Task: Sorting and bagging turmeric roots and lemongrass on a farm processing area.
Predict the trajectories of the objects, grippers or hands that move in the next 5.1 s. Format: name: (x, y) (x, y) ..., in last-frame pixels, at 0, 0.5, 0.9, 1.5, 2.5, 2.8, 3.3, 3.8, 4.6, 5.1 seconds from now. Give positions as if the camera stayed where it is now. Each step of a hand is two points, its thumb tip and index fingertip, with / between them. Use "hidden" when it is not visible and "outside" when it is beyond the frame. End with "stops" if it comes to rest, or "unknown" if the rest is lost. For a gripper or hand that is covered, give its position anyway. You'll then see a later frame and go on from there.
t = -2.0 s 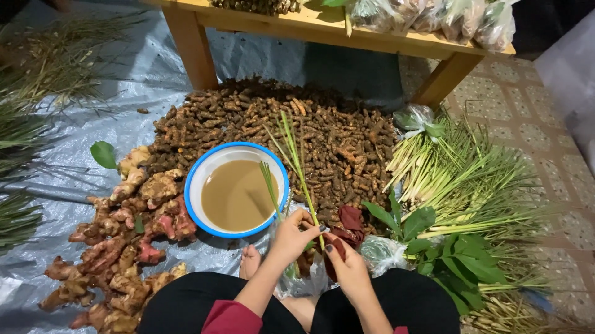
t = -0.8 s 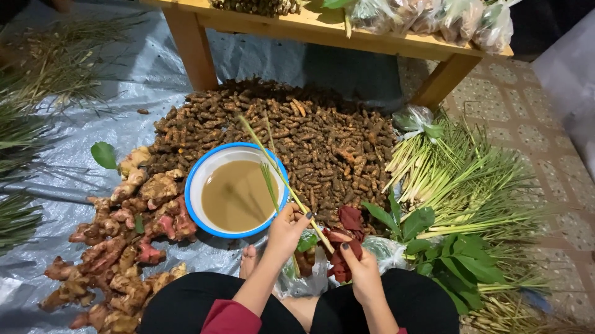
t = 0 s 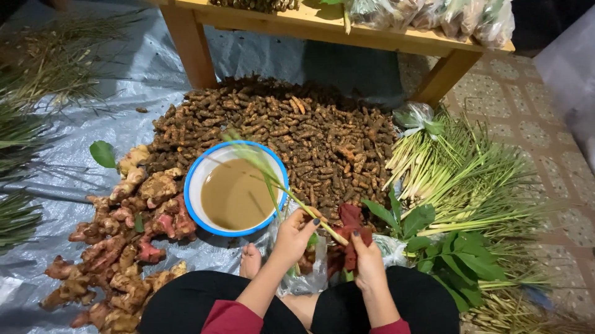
lemongrass stalk: (290, 195) (266, 178) (266, 195) (286, 216) (308, 210) (290, 214) (288, 218) (310, 206) (311, 204) (320, 201)
dark red wiping cloth: (348, 247) (383, 236) (371, 231) stops
clear plastic bag of roots and leaves: (305, 267) (305, 267) (305, 267) (309, 273) (307, 265) (303, 264) (305, 264) (307, 269) (311, 277) (316, 272)
left hand: (316, 223)/(319, 216) (296, 215)/(294, 209) (293, 234)/(288, 230) (303, 251)/(292, 251) (290, 254)/(290, 243) (283, 243)/(266, 235) (280, 250)/(276, 242) (296, 254)/(294, 242) (311, 271)/(323, 246) (308, 250)/(318, 244)
right hand: (357, 235)/(350, 236) (386, 224)/(392, 218) (331, 265)/(346, 233) (334, 271)/(334, 265) (326, 271)/(324, 264) (328, 272)/(325, 260) (328, 271)/(325, 259) (336, 258)/(330, 251) (323, 261)/(320, 252) (339, 262)/(336, 260)

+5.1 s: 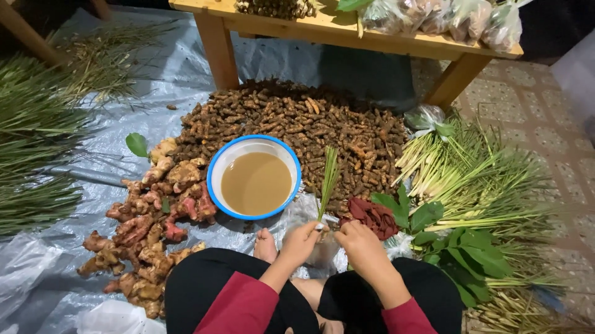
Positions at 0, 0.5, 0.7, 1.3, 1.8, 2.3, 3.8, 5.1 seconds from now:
lemongrass stalk: (327, 187) (336, 197) (336, 195) (338, 196) (336, 194) (338, 196) stops
left hand: (315, 233)/(325, 229) (320, 247)/(326, 240) (322, 242)/(326, 237) (321, 238)/(317, 237) (319, 246)/(317, 241) (320, 240)/(317, 238) (301, 248)/(301, 249) (318, 241)/(318, 240)
right hand: (343, 243)/(340, 241) (326, 243)/(322, 238) (336, 239)/(328, 226) (334, 238)/(329, 240) (324, 247)/(324, 231) (327, 239)/(326, 237) (335, 240)/(336, 231) (331, 243)/(331, 239)

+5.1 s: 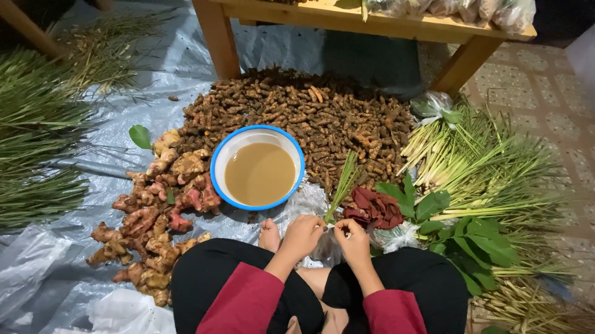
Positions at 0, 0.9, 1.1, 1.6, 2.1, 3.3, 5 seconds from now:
lemongrass stalk: (342, 187) (346, 190) (348, 190) (349, 188) (343, 185) (394, 149) (477, 59)
clear plastic bag of roots and leaves: (325, 245) (321, 244) (321, 244) (321, 243) (322, 238) (354, 214) (430, 101)
left hand: (322, 229)/(322, 229) (303, 234)/(302, 234) (305, 232)/(302, 235) (319, 224)/(323, 229) (323, 242)/(321, 209) (347, 226)/(338, 192) (339, 216)/(343, 213)
right hand: (335, 231)/(336, 228) (347, 228)/(349, 229) (349, 227)/(348, 228) (332, 234)/(330, 229) (329, 232)/(329, 226) (380, 202)/(376, 192) (442, 113)/(448, 103)

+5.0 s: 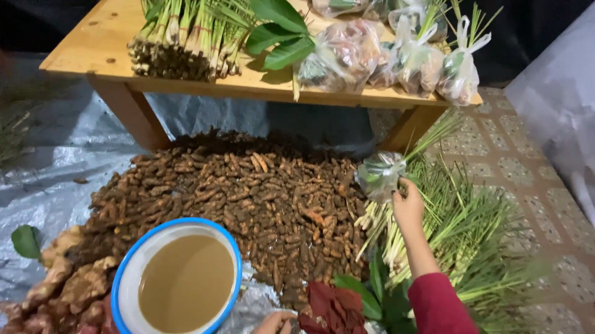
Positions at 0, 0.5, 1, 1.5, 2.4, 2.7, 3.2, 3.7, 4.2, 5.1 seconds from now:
clear plastic bag of roots and leaves: (381, 175) (377, 188) stops
empty clear plastic bag: hidden (273, 329) (254, 328) (260, 316) outside outside outside (284, 330) (279, 317) outside
left hand: (286, 324)/(292, 318) (260, 333)/(266, 321) outside/(240, 324) outside/(232, 321) outside outside outside/(220, 320) outside outside outside/(242, 331)
right hand: (395, 193)/(401, 179) (346, 285)/(338, 287) outside/(293, 333) outside outside outside (310, 328)/(307, 328) (315, 319)/(313, 317) (290, 325)/(303, 310) outside/(323, 327)

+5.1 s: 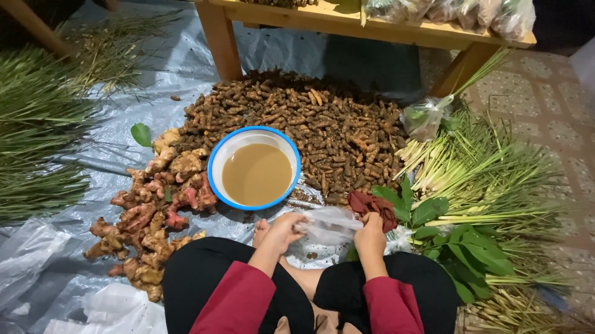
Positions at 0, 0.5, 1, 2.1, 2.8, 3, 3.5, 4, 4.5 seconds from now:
dark red wiping cloth: (377, 208) (377, 208) (377, 208) (377, 208) (377, 208) (377, 208) (377, 208) (376, 213) (394, 221)
empty clear plastic bag: (329, 226) (316, 225) (328, 222) (320, 228) (314, 239) stops
left hand: (304, 217)/(301, 216) (287, 206)/(291, 210) (301, 218)/(295, 200) (292, 233)/(303, 213) (297, 243)/(308, 220) (294, 247)/(309, 219) (290, 241)/(297, 215) (298, 239)/(296, 218) (297, 238)/(297, 217)
right hand: (363, 228)/(366, 221) (336, 233)/(342, 221) (361, 220)/(367, 218) (349, 242)/(342, 217) (325, 240)/(317, 233) (318, 257)/(318, 220) (351, 221)/(343, 213) (391, 215)/(394, 215) (418, 207)/(413, 207)

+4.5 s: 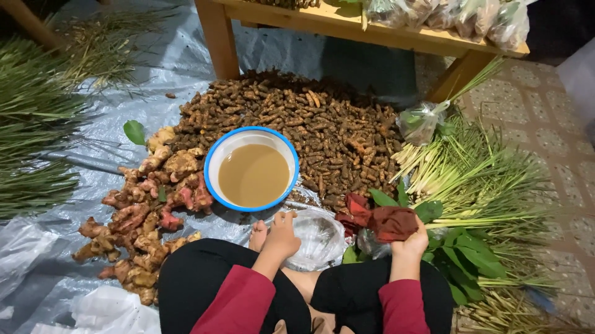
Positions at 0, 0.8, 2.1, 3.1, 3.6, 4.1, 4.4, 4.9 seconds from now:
dark red wiping cloth: (391, 224) (355, 237) (357, 209) (327, 219) (356, 216) (355, 218) (367, 204) (372, 201)
dark red cloth: (354, 214) (350, 231) (347, 246) stops
left hand: (295, 239)/(295, 218) (288, 234)/(291, 218) (306, 219)/(312, 214) (313, 219)/(311, 218) (352, 222)/(355, 219) (326, 178)/(328, 175) (311, 192)/(310, 191) (317, 185)/(314, 181)
right hand: (414, 210)/(409, 210) (360, 222)/(363, 232) (374, 201)/(371, 195) (361, 215)/(359, 225) (359, 206)/(349, 203) (365, 213)/(358, 208) (382, 200)/(368, 190) (390, 198)/(372, 191)

